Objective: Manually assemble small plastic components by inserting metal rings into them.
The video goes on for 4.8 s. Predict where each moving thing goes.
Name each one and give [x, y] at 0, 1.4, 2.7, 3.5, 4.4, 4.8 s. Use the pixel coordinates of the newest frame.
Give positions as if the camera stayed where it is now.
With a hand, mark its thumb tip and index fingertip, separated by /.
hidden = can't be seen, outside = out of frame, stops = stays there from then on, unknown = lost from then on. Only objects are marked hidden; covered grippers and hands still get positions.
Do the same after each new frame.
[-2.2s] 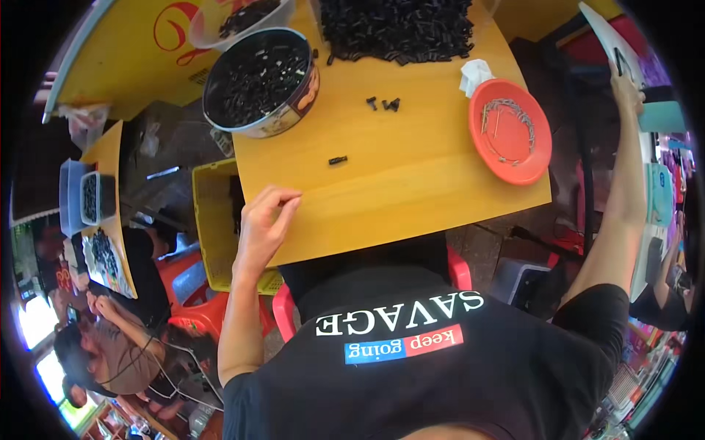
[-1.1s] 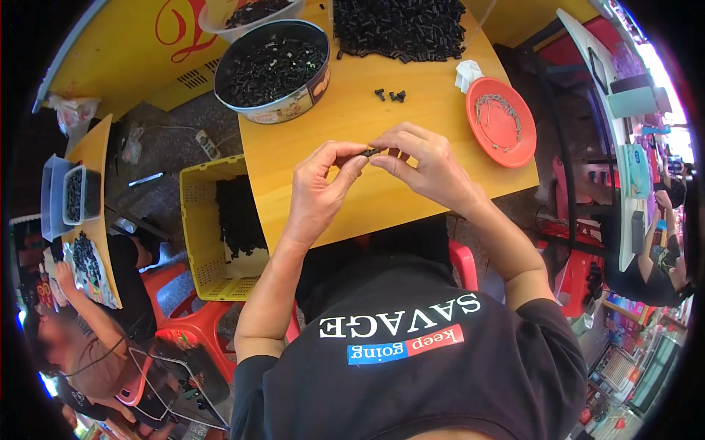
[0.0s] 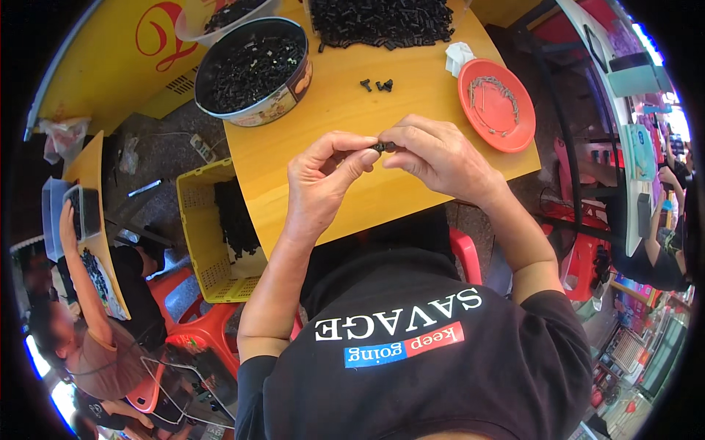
black plastic sleeve: hidden hidden [331, 55] [379, 149] [368, 151] [370, 152]
left hand: [374, 158]/[374, 145] [389, 172]/[391, 156] [303, 191]/[305, 176] [375, 158]/[383, 142] [364, 159]/[365, 150] [365, 158]/[367, 148]
right hand: [389, 160]/[388, 140] [400, 149]/[386, 168] [338, 61]/[332, 51] [390, 149]/[381, 145] [475, 110]/[478, 106] [500, 95]/[498, 92]

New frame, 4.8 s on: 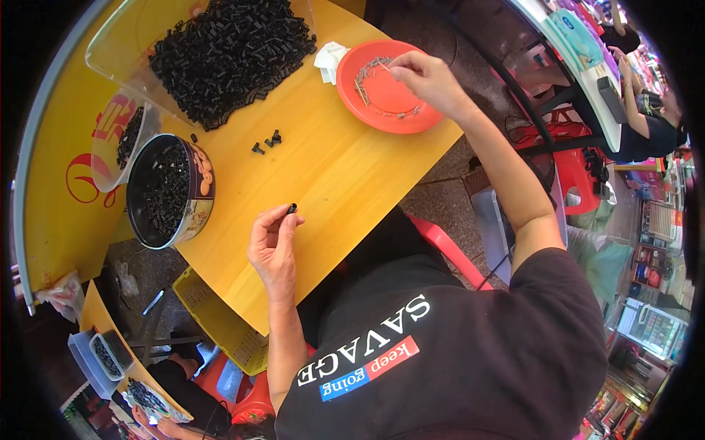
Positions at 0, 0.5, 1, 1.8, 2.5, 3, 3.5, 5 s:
black plastic sleeve: [292, 209] [313, 192] [389, 63] [402, 93] [313, 166] [268, 216] hidden [277, 195]
thin metal pin: [386, 67] [386, 67] [398, 69] [412, 88] hidden hidden hidden hidden
small black plastic insert: [261, 151] [261, 151] [261, 151] [261, 151] [261, 151] [262, 149] hidden [277, 193]
left hand: [291, 217]/[287, 208] [312, 201]/[310, 186] [383, 68]/[386, 61] [399, 98]/[400, 90] [309, 175]/[307, 163] [266, 224]/[264, 214] unknown
right hand: [392, 72]/[390, 69] [403, 67]/[396, 70] [413, 73]/[403, 77] [425, 77]/[415, 81] [330, 172]/[321, 153] [265, 152]/[268, 142] [265, 162]/[261, 157] [280, 181]/[283, 182]

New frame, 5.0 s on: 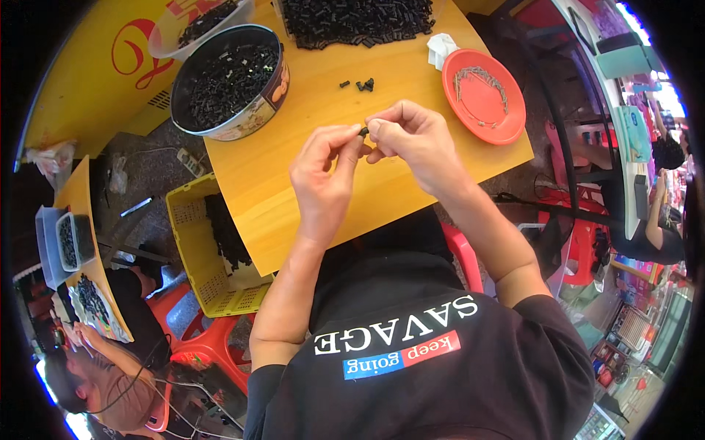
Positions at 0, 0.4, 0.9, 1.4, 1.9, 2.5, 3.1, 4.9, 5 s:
black plastic sleeve: [361, 133] [362, 131] [381, 146] [382, 138] [380, 144] [392, 140] hidden [411, 164] [411, 166]
small black plastic insert: [366, 130] [371, 127] [380, 130] [391, 134] [388, 143] [400, 138] hidden [419, 163] [420, 165]
left hand: [354, 142]/[359, 131] [355, 138]/[357, 128] [371, 152]/[377, 140] [381, 147]/[381, 132] [376, 152]/[379, 140] [396, 149]/[391, 138] [407, 160]/[407, 152] [407, 171]/[412, 155] [408, 173]/[413, 156]
right hand: [373, 121]/[372, 124] [387, 125]/[384, 128] [387, 141]/[403, 139] [393, 122]/[410, 135] [390, 133]/[407, 138] [406, 128]/[419, 140] [401, 149]/[427, 144] [431, 143]/[412, 168] [431, 146]/[412, 168]

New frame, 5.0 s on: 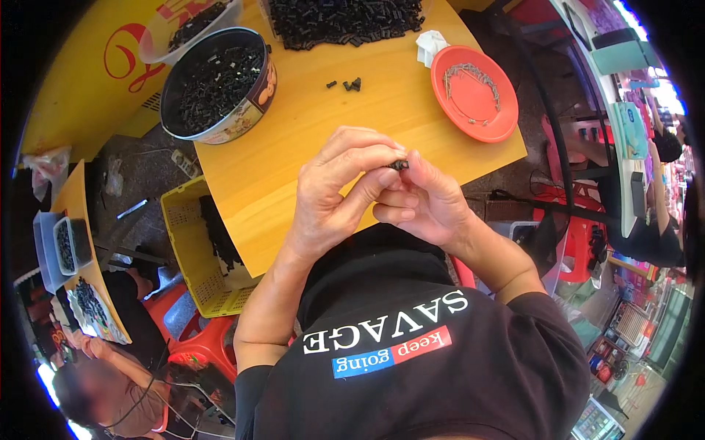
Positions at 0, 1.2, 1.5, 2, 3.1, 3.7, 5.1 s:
small black plastic insert: hidden [357, 85] [362, 90] [368, 96] stops
black plastic sleeve: hidden hidden hidden hidden [349, 62] hidden [347, 174]
left hand: [393, 174]/[397, 156] [211, 227]/[196, 213] [309, 164]/[310, 143] [333, 138]/[335, 124] [331, 133]/[334, 120] [342, 139]/[341, 124] [343, 180]/[345, 171]
right hand: [416, 146]/[396, 169] [371, 87]/[368, 78] [374, 98]/[378, 92] [378, 80]/[378, 75] [356, 63]/[356, 56] [352, 133]/[340, 128] [450, 105]/[453, 104]

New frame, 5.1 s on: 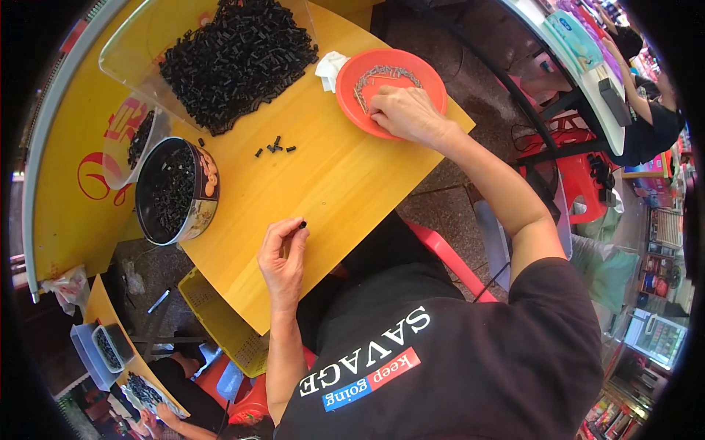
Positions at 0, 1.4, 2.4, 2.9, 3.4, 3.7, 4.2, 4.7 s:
small black plastic insert: [291, 148] [291, 148] [282, 203] [283, 208] [286, 207] [288, 199] [296, 208] [302, 200]
black plastic sleeve: [303, 224] [297, 197] [285, 207] [280, 212] [284, 210] [284, 205] [293, 211] [297, 203]
left hand: [303, 231]/[300, 223] [299, 204]/[294, 193] [287, 216]/[284, 204] [284, 219]/[280, 210] [285, 213]/[284, 208] [285, 214]/[283, 205] [295, 218]/[293, 208] [295, 209]/[296, 199]
right hand: [376, 115]/[380, 112] [312, 202]/[299, 189] [285, 201]/[276, 194] [292, 208]/[287, 204] [291, 208]/[289, 201] [291, 197]/[288, 193] [294, 204]/[306, 200] [299, 194]/[309, 192]

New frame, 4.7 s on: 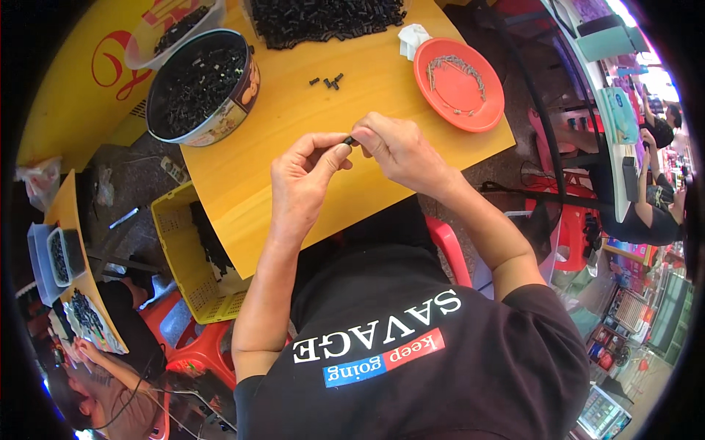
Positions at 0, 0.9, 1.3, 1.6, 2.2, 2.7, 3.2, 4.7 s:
small black plastic insert: [355, 141] [369, 157] [376, 153] [378, 160] [376, 162] [380, 173] hidden hidden
black plastic sleeve: [348, 142] [358, 161] [365, 158] [369, 163] [369, 166] [372, 173] [353, 180] hidden
left hand: [345, 147]/[348, 138] [362, 170]/[356, 155] [362, 170]/[358, 157] [366, 170]/[364, 157] [368, 172]/[366, 162] [366, 180]/[373, 165] [350, 186]/[354, 169] [302, 160]/[304, 143]
right hand: [358, 133]/[362, 137] [378, 144]/[359, 170] [399, 136]/[381, 157] [382, 155]/[385, 158] [373, 167]/[387, 157] [388, 159]/[363, 176] [362, 174]/[350, 181] [334, 50]/[335, 44]

